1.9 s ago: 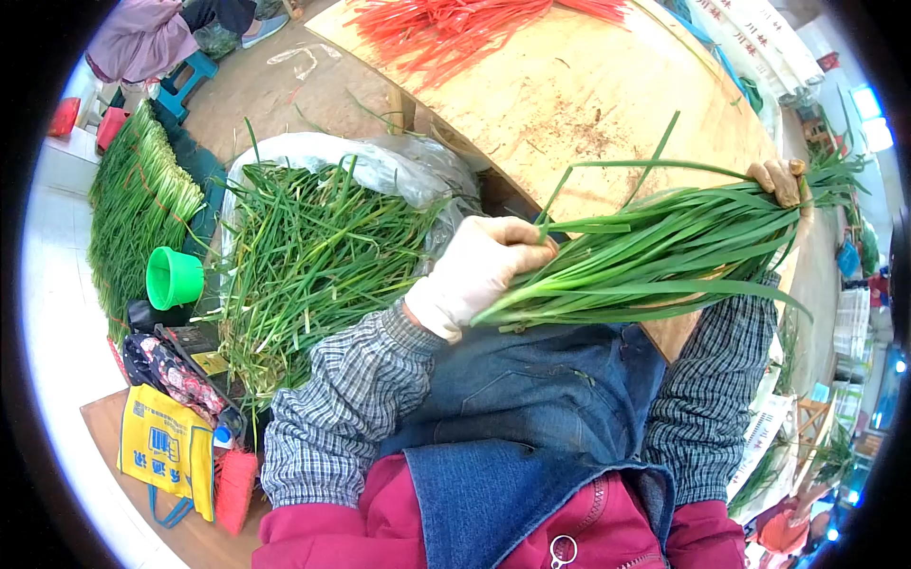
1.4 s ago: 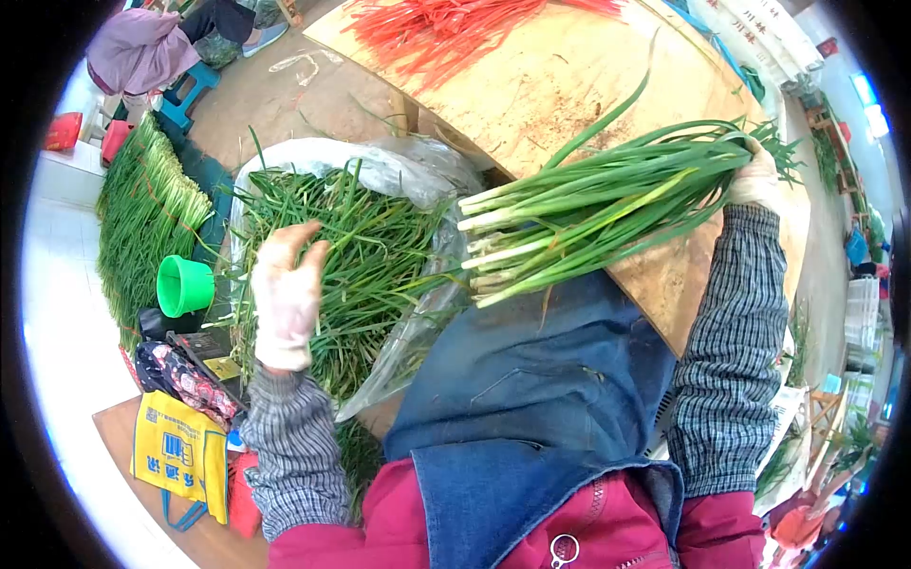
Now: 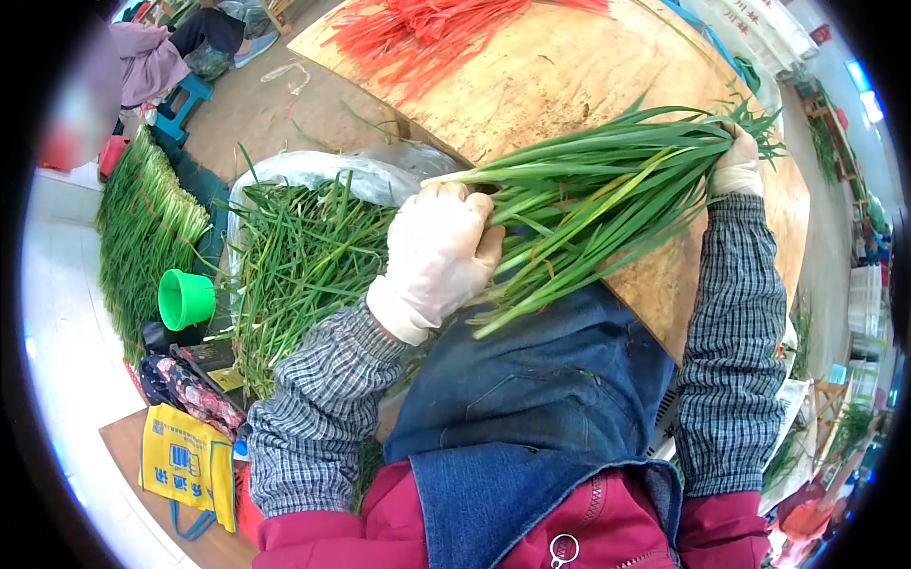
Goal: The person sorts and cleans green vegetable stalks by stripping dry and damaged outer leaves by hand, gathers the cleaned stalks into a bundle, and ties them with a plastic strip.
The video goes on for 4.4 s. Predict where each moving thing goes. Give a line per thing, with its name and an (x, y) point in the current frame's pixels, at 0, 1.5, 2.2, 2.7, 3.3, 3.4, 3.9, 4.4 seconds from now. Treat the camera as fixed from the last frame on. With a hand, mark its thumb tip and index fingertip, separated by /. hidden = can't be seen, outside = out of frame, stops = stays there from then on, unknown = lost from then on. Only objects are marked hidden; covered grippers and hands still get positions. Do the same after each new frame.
bunch of green stalks: (605, 196) (583, 190) (568, 194) (572, 197) (581, 198) (577, 201) (579, 202) (591, 213)
left hand: (495, 235)/(480, 213) (486, 258)/(480, 237) (308, 315)/(310, 301) (435, 294)/(452, 282) (482, 232)/(482, 230) (467, 237)/(465, 232) (424, 254)/(418, 224) (472, 286)/(467, 283)
right hand: (727, 118)/(711, 110) (699, 121)/(685, 118) (697, 120)/(685, 117) stops

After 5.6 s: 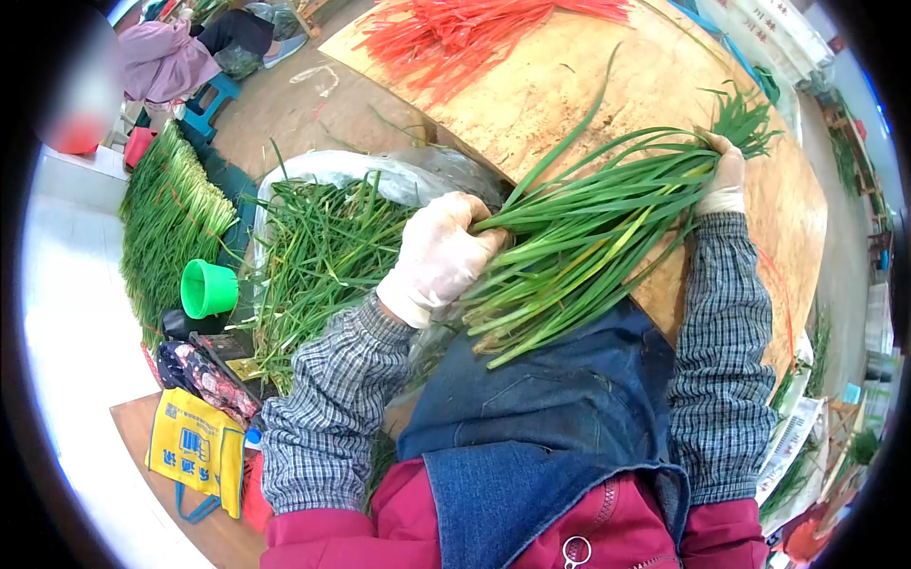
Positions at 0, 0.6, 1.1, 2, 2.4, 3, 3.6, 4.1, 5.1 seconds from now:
bunch of green stalks: (598, 220) (668, 243) (674, 251) (667, 252) (684, 251) (678, 259) (622, 183) (618, 167) (677, 171)
long yellowed leaf: hidden hidden hidden hidden hidden hidden (593, 191) (631, 136) (654, 153)
left hand: (498, 236)/(488, 224) (341, 273)/(336, 274) (527, 261)/(554, 239) (185, 244)/(182, 229) (538, 277)/(565, 259) (482, 162)/(493, 165) (419, 270)/(424, 246) (543, 260)/(539, 223) (614, 327)/(606, 316)
right hand: (709, 131)/(697, 124) (819, 179)/(815, 172) (820, 188)/(818, 180) (819, 172)/(811, 159) (827, 180)/(820, 169) (830, 189)/(823, 176) (721, 71)/(720, 53) (770, 126)/(750, 114) (668, 287)/(647, 297)

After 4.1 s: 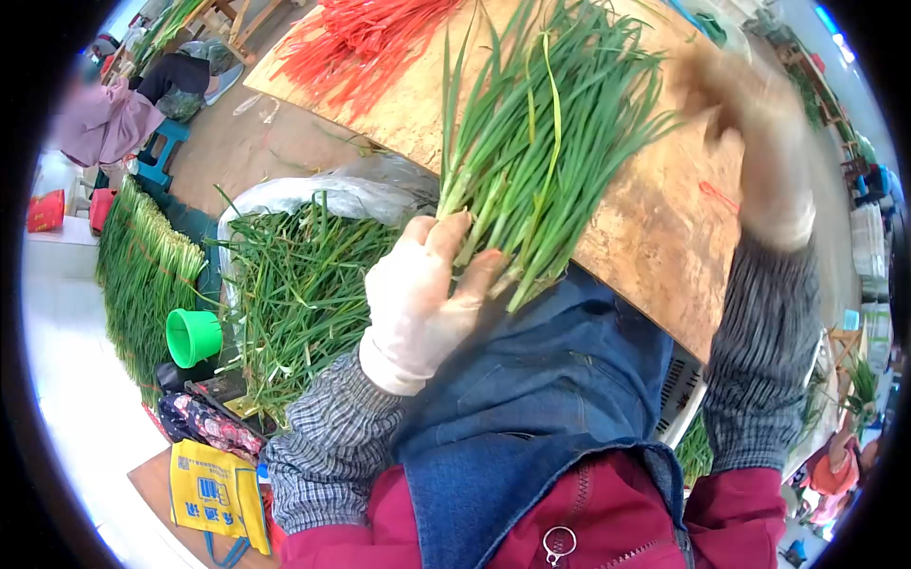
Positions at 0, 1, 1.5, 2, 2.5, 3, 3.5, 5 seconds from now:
bunch of green stalks: (544, 142) (612, 133) stops
bundle of peeled green stalks: hidden (639, 208) (646, 213) (650, 214) (657, 222) (644, 216) (673, 223) (647, 219)
left hand: (479, 255)/(465, 220) (565, 311)/(554, 302) (591, 286)/(581, 293) (514, 264)/(515, 289) (622, 302)/(611, 328) (611, 299)/(600, 300) (288, 318)/(290, 322) (518, 335)/(513, 345)
right hand: (704, 64)/(680, 56) (620, 259)/(599, 273) (616, 265)/(608, 278) (651, 264)/(637, 264) (656, 243)/(634, 243) (613, 286)/(599, 297) (640, 290)/(624, 281) (610, 272)/(601, 272)

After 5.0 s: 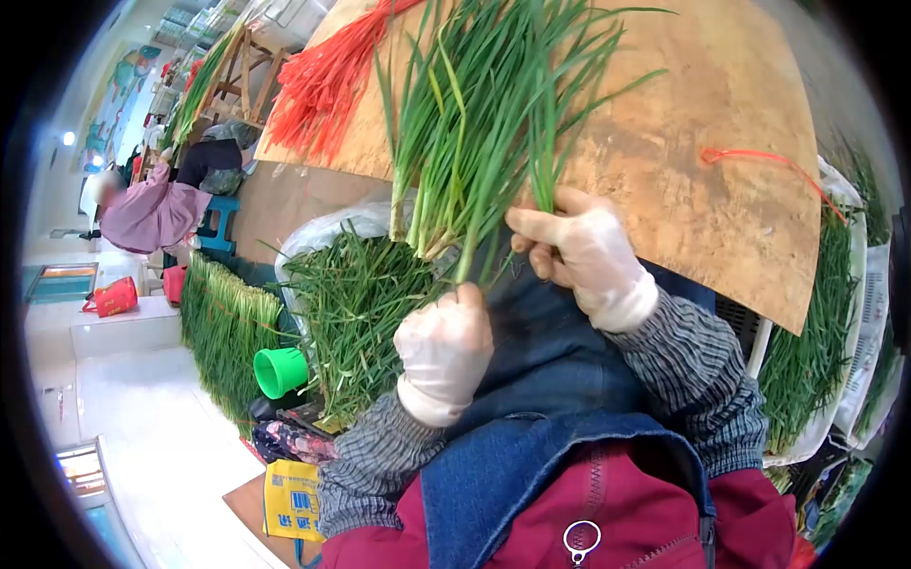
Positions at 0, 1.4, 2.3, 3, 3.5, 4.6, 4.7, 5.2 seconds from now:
bundle of peeled green stalks: (545, 149) (542, 165) (538, 151) (554, 152) (556, 147) (569, 147) (571, 143) (557, 137)
long yellowed leaf: (457, 100) (457, 100) (457, 100) (457, 100) (457, 100) (457, 100) (457, 100) (324, 319)
left hand: (475, 299)/(467, 309) (502, 275)/(502, 277) (454, 241)/(454, 226) (446, 234)/(453, 238) (304, 323)/(318, 323) (444, 303)/(438, 299) (494, 260)/(488, 255) (230, 384)/(248, 358)
right hand: (517, 215)/(520, 219) (524, 243)/(522, 234) (503, 208)/(496, 216) (521, 214)/(513, 213) (552, 204)/(533, 206) (569, 206)/(548, 201) (578, 207)/(551, 195) (550, 189)/(524, 188)

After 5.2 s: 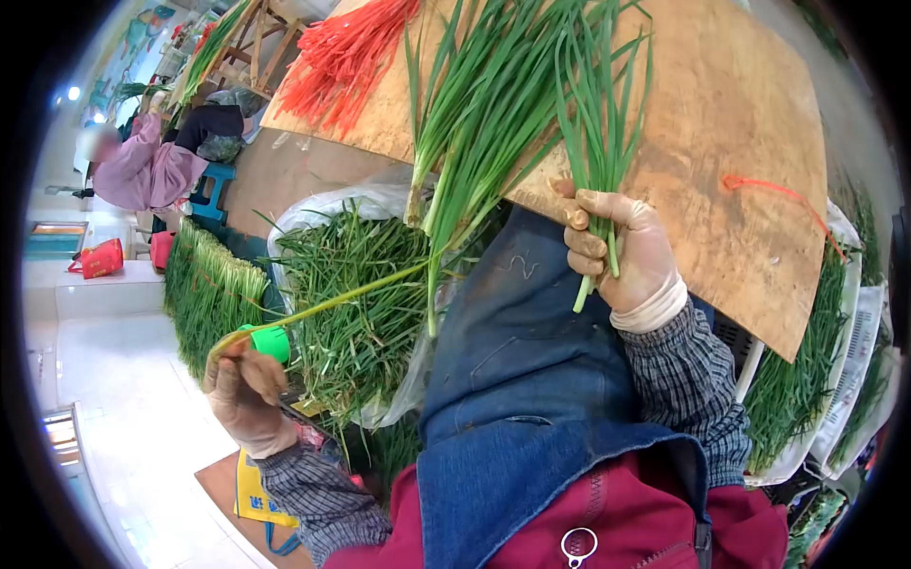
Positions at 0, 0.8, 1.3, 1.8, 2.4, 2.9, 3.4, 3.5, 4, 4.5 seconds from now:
bundle of peeled green stalks: (602, 142) (554, 164) (566, 170) (589, 155) (571, 147) (559, 148) (565, 153) (568, 152) (560, 160) (566, 161)
left hand: (219, 368)/(241, 340) (491, 277)/(489, 255) (507, 270)/(531, 288) (357, 286)/(369, 287) (485, 237)/(479, 238) (488, 238)/(486, 245) (516, 245)/(514, 256) (470, 235)/(481, 244) (414, 295)/(420, 287) (485, 255)/(495, 267)
right hand: (588, 193)/(560, 188) (520, 241)/(520, 245) (535, 230)/(528, 236) (551, 214)/(540, 226) (532, 208)/(524, 208) (518, 213)/(522, 215) (532, 225)/(532, 226) (536, 223)/(535, 222) (531, 231)/(526, 227) (534, 231)/(516, 222)

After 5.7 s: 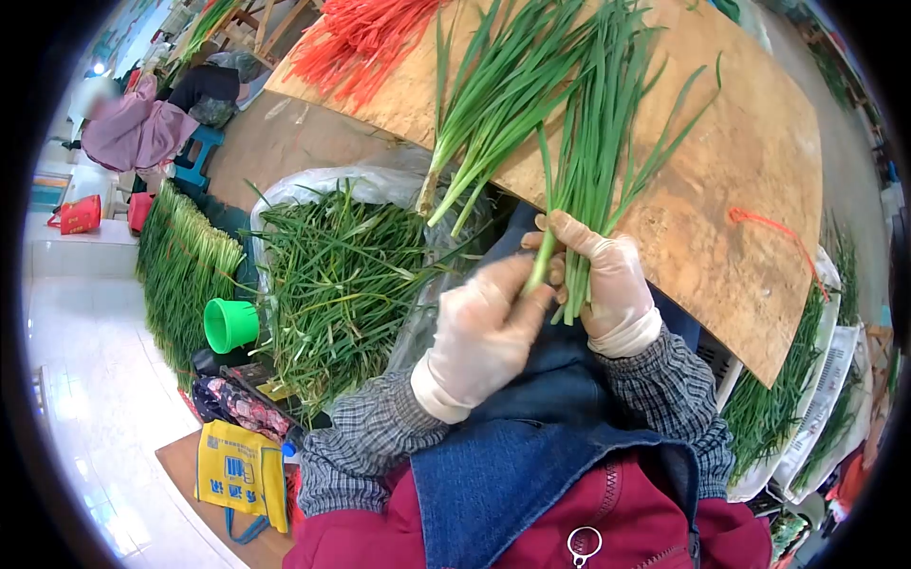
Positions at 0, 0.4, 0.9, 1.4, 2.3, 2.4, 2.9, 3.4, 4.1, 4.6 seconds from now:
bundle of peeled green stalks: (591, 164) (593, 153) (577, 141) (570, 138) (579, 139) (605, 131) (597, 134) (569, 134) (558, 155) (562, 162)
left hand: (542, 289)/(538, 266) (463, 224)/(455, 215) (482, 166)/(461, 160) (531, 243)/(537, 222) (432, 247)/(445, 254) (336, 264)/(349, 264) (455, 163)/(436, 148) (498, 230)/(492, 223) (511, 239)/(509, 241) (507, 217)/(510, 226)
right hand: (557, 219)/(548, 228) (559, 212)/(540, 211) (549, 203)/(536, 206) (531, 193)/(527, 194) (542, 198)/(531, 199) (575, 189)/(560, 187) (568, 194)/(554, 191) (532, 193)/(523, 192) (532, 217)/(528, 223) (536, 219)/(531, 225)

